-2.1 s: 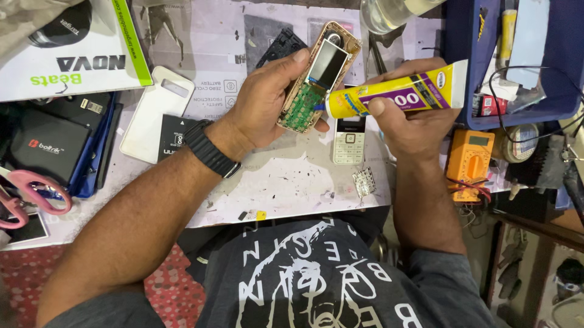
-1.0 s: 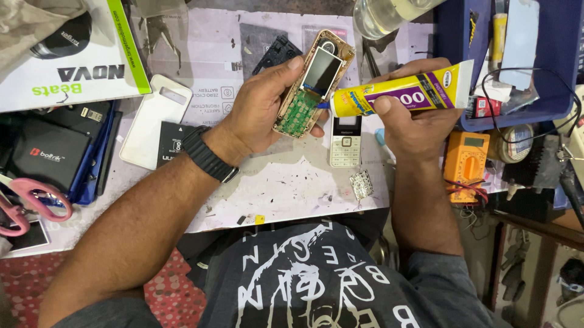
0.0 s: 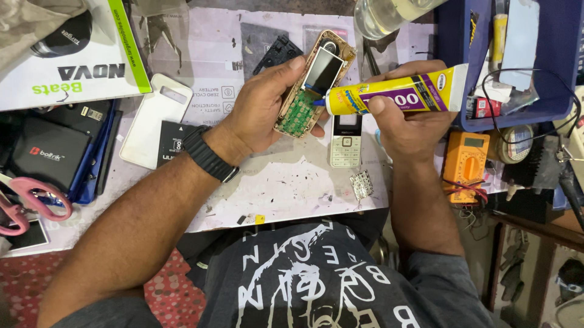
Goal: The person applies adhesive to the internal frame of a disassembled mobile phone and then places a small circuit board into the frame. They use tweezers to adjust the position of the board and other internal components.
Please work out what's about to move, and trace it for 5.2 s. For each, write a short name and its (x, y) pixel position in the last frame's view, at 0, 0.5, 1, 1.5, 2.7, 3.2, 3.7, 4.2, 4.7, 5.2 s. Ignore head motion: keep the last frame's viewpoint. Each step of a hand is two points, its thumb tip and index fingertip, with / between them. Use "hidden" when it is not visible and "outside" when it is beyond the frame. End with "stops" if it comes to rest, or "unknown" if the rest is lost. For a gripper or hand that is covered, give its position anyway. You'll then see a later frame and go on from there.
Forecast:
yellow and purple T7000 glue tube: (397, 93) (405, 98) (380, 110) (379, 108) (386, 101) (383, 105) (388, 102) (387, 102) (392, 98) (391, 97)
right hand: (377, 95)/(401, 78) (387, 102)/(410, 75) (360, 115)/(378, 90) (358, 114)/(379, 89) (364, 106)/(388, 84) (361, 109)/(382, 87) (366, 105)/(390, 87) stops

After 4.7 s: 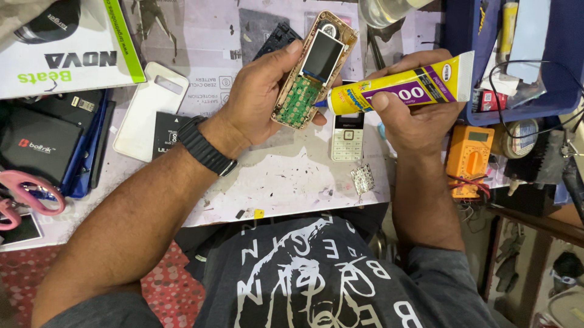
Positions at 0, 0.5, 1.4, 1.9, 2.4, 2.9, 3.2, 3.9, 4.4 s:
yellow and purple T7000 glue tube: (401, 87) (399, 87) (405, 84) (407, 83) (410, 82) (415, 83) (416, 85) (421, 104) (427, 90)
right hand: (377, 90)/(404, 73) (376, 91)/(402, 73) (384, 86)/(408, 70) (384, 84)/(410, 68) (387, 83)/(413, 66) (388, 83)/(416, 69) (390, 84)/(419, 66) (400, 97)/(435, 79) (420, 92)/(441, 69)

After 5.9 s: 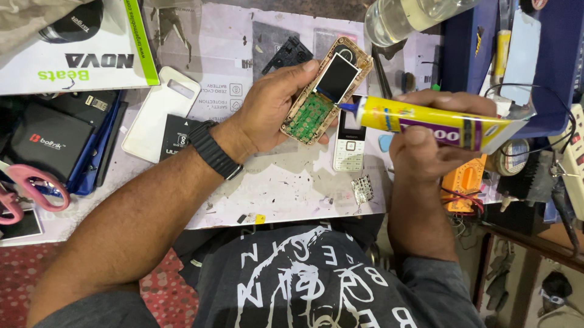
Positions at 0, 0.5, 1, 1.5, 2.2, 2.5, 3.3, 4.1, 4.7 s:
gold phone frame with screen and green board: (327, 91) (325, 89) (323, 89) (324, 89) (323, 85) (322, 85) (323, 86) (287, 124) (308, 138)
yellow and purple T7000 glue tube: (436, 123) (415, 118) (402, 116) (402, 115) (408, 116) (408, 116) (467, 110) (474, 112) (451, 137)
left hand: (307, 61)/(343, 83) (307, 61)/(337, 81) (308, 62)/(340, 70) (308, 63)/(339, 70) (305, 57)/(335, 74) (304, 56)/(334, 75) (305, 55)/(342, 72) (279, 82)/(277, 96) (296, 128)/(282, 119)
right hand: (418, 120)/(455, 99) (394, 114)/(430, 96) (377, 112)/(411, 94) (378, 111)/(412, 94) (382, 112)/(417, 94) (382, 113)/(417, 95) (451, 101)/(487, 90) (508, 119)/(491, 127) (502, 140)/(484, 153)

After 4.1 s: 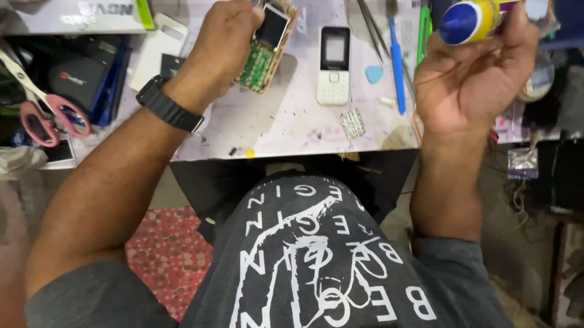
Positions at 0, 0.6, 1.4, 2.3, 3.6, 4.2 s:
gold phone frame with screen and green board: (267, 46) (292, 57) (281, 73) stops
yellow and purple T7000 glue tube: (479, 16) (452, 50) (471, 71) (396, 49) (407, 54) (427, 83)
small white glue cap: (387, 101) (387, 101) hidden (388, 53) (373, 61) (366, 69)
left hand: (262, 10)/(263, 27) (280, 54)/(265, 46) (362, 90)/(361, 83) (362, 61)/(366, 53) (356, 61)/(354, 56) (351, 67)/(347, 71)
right hand: (524, 17)/(499, 27) (517, 45)/(492, 61) (481, 75)/(472, 47) (423, 43)/(392, 36) (424, 56)/(406, 38) (396, 88)/(424, 58)

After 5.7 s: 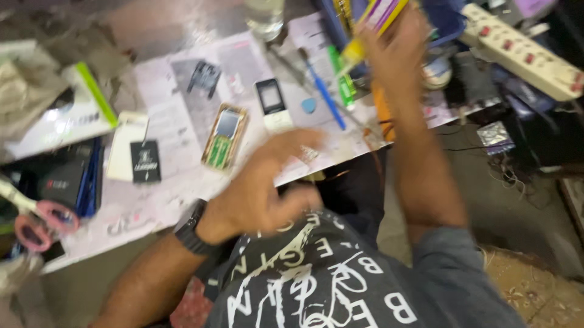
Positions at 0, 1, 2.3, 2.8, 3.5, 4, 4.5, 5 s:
gold phone frame with screen and green board: (224, 137) (224, 137) (233, 105) (235, 105) (187, 60) (201, 62) (205, 55) (200, 47)
yellow and purple T7000 glue tube: (376, 23) hidden hidden hidden outside stops
small silver-white dotted keypad board: (309, 153) (309, 153) (309, 153) (314, 142) (239, 52) (244, 45) (230, 43) (235, 65)
left hand: (315, 199)/(316, 149) (243, 146)/(201, 100) (210, 77)/(243, 86) (215, 79)/(246, 84) (200, 62)/(208, 45) (192, 56)/(219, 50) (208, 59)/(222, 43) (208, 58)/(218, 40)
right hand: (367, 23)/(376, 14) (275, 120)/(261, 97) (322, 151)/(318, 124) (319, 152)/(316, 136) (257, 67)/(253, 56) (264, 68)/(260, 58) (250, 58)/(245, 36) (261, 65)/(257, 59)

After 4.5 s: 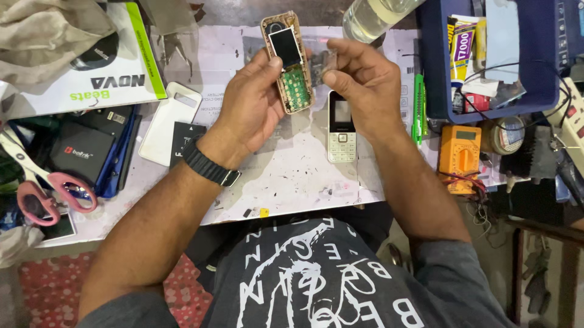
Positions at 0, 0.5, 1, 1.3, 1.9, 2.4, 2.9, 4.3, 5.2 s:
small silver-white dotted keypad board: (326, 62) (317, 86) (304, 88) (300, 87) (302, 91) (300, 101) (300, 96) stops
left hand: (275, 58)/(295, 43) (279, 59)/(293, 39) (286, 96)/(297, 42) (287, 95)/(298, 47) (288, 97)/(299, 44) (283, 99)/(298, 44) (284, 98)/(298, 44) (289, 100)/(300, 51) (292, 100)/(300, 53)
right hand: (328, 76)/(330, 49) (332, 84)/(329, 75) (322, 92)/(324, 80) (318, 93)/(330, 80) (319, 95)/(333, 80) (319, 105)/(330, 91) (318, 97)/(330, 85) stops

